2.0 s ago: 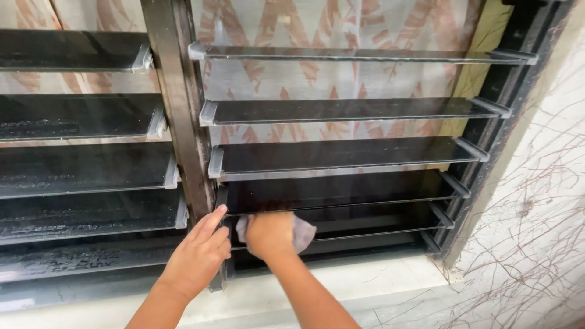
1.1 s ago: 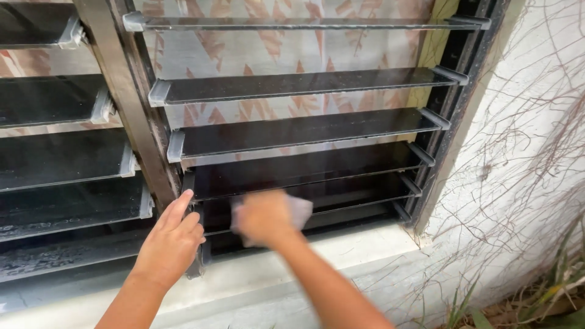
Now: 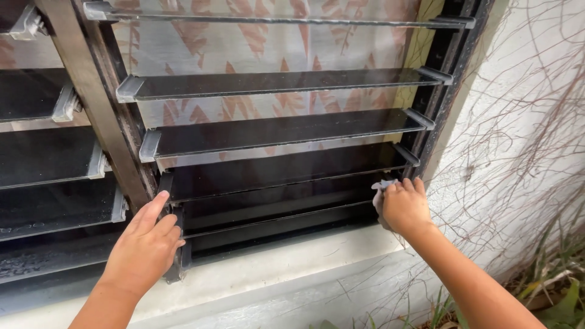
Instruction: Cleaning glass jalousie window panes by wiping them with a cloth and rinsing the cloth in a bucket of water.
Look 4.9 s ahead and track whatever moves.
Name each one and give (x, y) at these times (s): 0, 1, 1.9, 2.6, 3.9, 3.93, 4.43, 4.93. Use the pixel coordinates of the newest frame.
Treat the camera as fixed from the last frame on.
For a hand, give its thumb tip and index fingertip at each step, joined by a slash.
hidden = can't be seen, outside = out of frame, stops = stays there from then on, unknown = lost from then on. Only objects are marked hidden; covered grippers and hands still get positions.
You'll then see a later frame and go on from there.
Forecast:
gray cleaning cloth: (383, 198) (242, 215) (158, 307) (101, 282) outside outside outside outside
left hand: (181, 238)/(168, 244) (184, 239)/(175, 232) outside/(6, 327) outside outside outside outside outside
right hand: (387, 200)/(392, 192) (191, 208)/(204, 210) (173, 268)/(166, 275) (67, 291)/(87, 265) outside outside outside outside

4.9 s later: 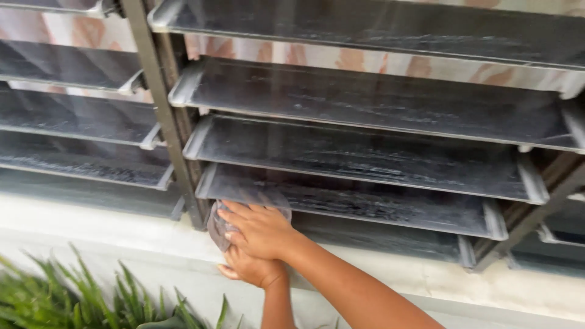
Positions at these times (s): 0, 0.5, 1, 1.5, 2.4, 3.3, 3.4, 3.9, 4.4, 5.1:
gray cleaning cloth: (245, 216) (427, 248) (441, 247) (441, 251) (327, 224) (376, 229) (419, 235) (462, 295) (393, 210) (436, 219)
left hand: (245, 236)/(233, 233) (246, 243)/(231, 230) (250, 238)/(225, 230) (251, 233)/(225, 231) (259, 230)/(226, 228) (256, 230)/(225, 228) (254, 229)/(225, 228) (253, 225)/(228, 227) (255, 228)/(225, 227) (250, 223)/(223, 222)
right hand: (232, 232)/(224, 207) (422, 248)/(429, 225) (424, 238)/(425, 224) (432, 243)/(431, 226) (313, 225)/(306, 206) (362, 233)/(359, 236) (400, 222)/(394, 221) (470, 275)/(445, 262) (354, 212)/(357, 206) (409, 206)/(416, 184)

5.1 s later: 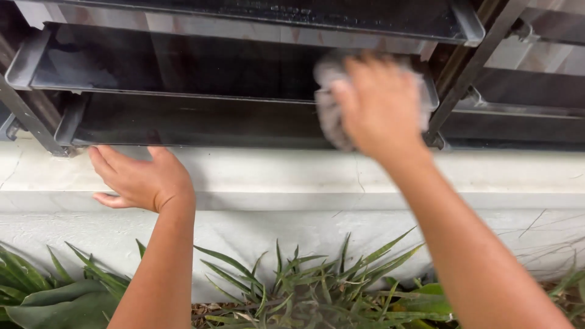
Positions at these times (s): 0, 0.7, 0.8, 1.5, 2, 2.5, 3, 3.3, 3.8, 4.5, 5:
gray cleaning cloth: (367, 99) (158, 86) (169, 87) (362, 95) (176, 70) (109, 66) (119, 106) (218, 81) (385, 91) (390, 110) (395, 115)
left hand: (148, 148)/(103, 147) (152, 154)/(101, 150) (153, 155)/(102, 151) (153, 146)/(103, 149) (162, 150)/(108, 150) (134, 160)/(112, 148) (141, 157)/(128, 155) (162, 153)/(112, 150) (160, 152)/(110, 152) (148, 156)/(106, 157) (147, 160)/(107, 158)
right hand: (334, 82)/(343, 61) (109, 97)/(109, 61) (121, 95)/(121, 62) (318, 63)/(334, 49) (111, 55)/(134, 30) (22, 73)/(40, 35) (60, 151)/(48, 141) (173, 100)/(167, 82) (369, 73)/(377, 60) (376, 92)/(373, 67) (379, 98)/(377, 72)

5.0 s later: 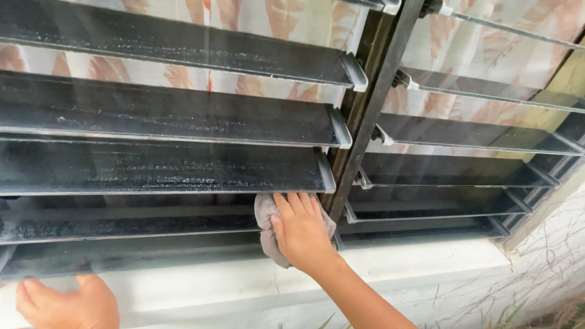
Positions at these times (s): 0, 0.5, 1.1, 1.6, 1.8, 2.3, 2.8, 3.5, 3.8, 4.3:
gray cleaning cloth: (289, 225) (292, 210) (175, 214) (70, 218) (200, 219) (318, 206) (220, 173) (45, 175) (216, 172) (283, 171)
left hand: (74, 270)/(31, 276) (87, 266)/(39, 276) (94, 266)/(44, 277) (92, 267)/(44, 276) (95, 266)/(46, 275) (97, 269)/(47, 275) (98, 270)/(46, 277) (93, 266)/(40, 278) (88, 271)/(38, 279) (83, 261)/(36, 279)
right hand: (275, 214)/(275, 191) (278, 197)/(278, 199) (137, 211)/(149, 215) (44, 247)/(38, 206) (178, 228)/(179, 200) (319, 200)/(304, 205) (180, 160)/(195, 148) (5, 197)/(8, 152) (203, 202)/(192, 161) (252, 157)/(268, 143)

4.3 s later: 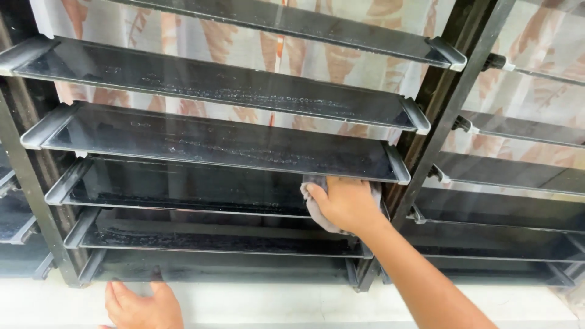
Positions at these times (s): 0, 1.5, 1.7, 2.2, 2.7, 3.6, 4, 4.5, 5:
gray cleaning cloth: (336, 199) (165, 201) (274, 202) (333, 244) (327, 269) (170, 262) (274, 267) (141, 253) (140, 256)
left hand: (151, 270)/(114, 282) (156, 275)/(122, 281) (157, 276)/(127, 279) (154, 276)/(127, 280) (156, 278)/(130, 281) (144, 280)/(128, 283) (162, 271)/(131, 280) (152, 278)/(123, 274) (148, 281)/(114, 279)
right hand: (310, 185)/(322, 173) (132, 251)/(131, 191) (242, 226)/(243, 192) (324, 261)/(308, 250) (323, 281)/(301, 269) (140, 277)/(134, 253) (254, 287)/(242, 264) (95, 262)/(106, 243) (87, 273)/(105, 243)

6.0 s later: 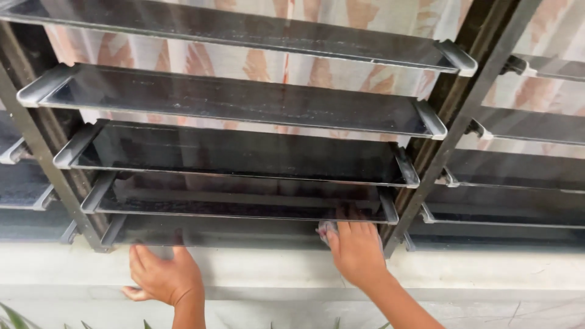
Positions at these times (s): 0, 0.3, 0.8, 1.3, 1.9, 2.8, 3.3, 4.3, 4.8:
gray cleaning cloth: (343, 234) (355, 236) (301, 244) (339, 245) (264, 236) (175, 225) (268, 256) (379, 175) (243, 168)
left hand: (176, 235)/(142, 243) (176, 231)/(142, 243) (173, 239)/(150, 251) (177, 232)/(145, 246) (162, 260)/(141, 246) (136, 264)/(126, 255) (142, 255)/(125, 253) (180, 263)/(156, 297) (182, 267)/(157, 301)
right hand: (332, 232)/(336, 214) (336, 227)/(337, 221) (291, 262)/(274, 239) (334, 245)/(314, 229) (244, 241)/(235, 222) (144, 248)/(130, 222) (261, 269)/(233, 272) (357, 172)/(347, 156) (224, 168)/(208, 150)

